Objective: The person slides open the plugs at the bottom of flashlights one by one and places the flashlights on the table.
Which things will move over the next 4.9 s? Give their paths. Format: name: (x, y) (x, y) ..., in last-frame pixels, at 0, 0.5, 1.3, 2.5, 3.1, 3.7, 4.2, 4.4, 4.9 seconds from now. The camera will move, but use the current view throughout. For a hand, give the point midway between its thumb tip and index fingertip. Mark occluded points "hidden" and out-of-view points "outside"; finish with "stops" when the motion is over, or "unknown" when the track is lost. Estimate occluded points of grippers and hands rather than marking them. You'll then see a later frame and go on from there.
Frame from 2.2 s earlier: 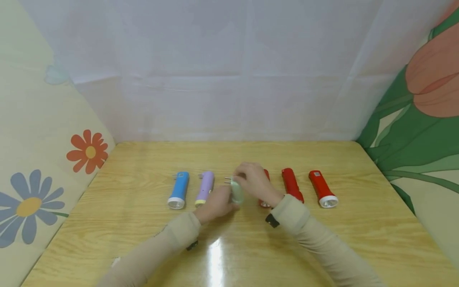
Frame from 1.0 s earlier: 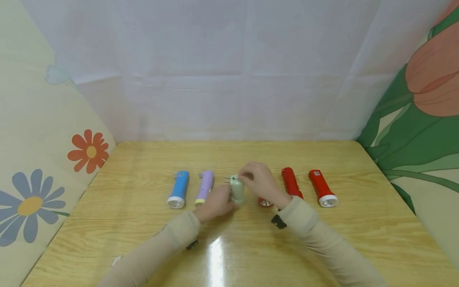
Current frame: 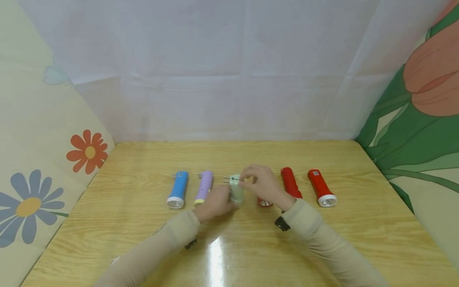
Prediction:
right hand: (240, 184) (241, 181) (241, 177) (241, 170) (242, 167) (242, 166) (241, 168) (239, 168) (243, 173)

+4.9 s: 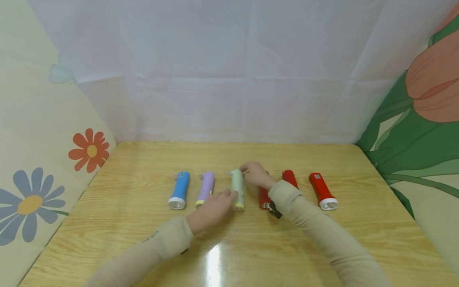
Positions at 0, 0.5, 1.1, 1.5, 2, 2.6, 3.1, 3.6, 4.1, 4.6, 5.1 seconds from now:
left hand: (233, 203) (232, 203) (232, 204) (232, 203) (235, 202) (238, 199) (241, 201) (248, 197) (257, 195) (266, 197) (267, 201)
right hand: (244, 175) (243, 176) (243, 175) (245, 176) (249, 177) (270, 182) (286, 188) (291, 190) (290, 185) (283, 174) (277, 170)

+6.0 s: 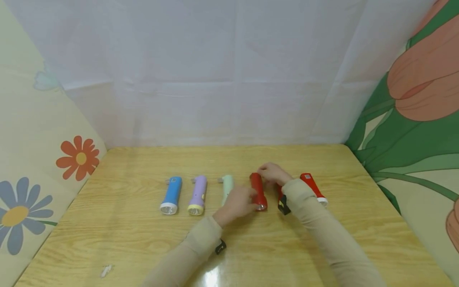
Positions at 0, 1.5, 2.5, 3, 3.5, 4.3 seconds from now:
right hand: (260, 174) (260, 175) (261, 170) (262, 167) stops

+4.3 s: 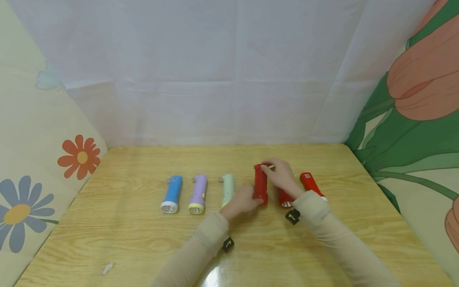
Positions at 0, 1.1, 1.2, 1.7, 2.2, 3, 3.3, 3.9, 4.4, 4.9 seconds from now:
right hand: (264, 165) (267, 172) (267, 173) (269, 178) (270, 182) (270, 183) (270, 184) stops

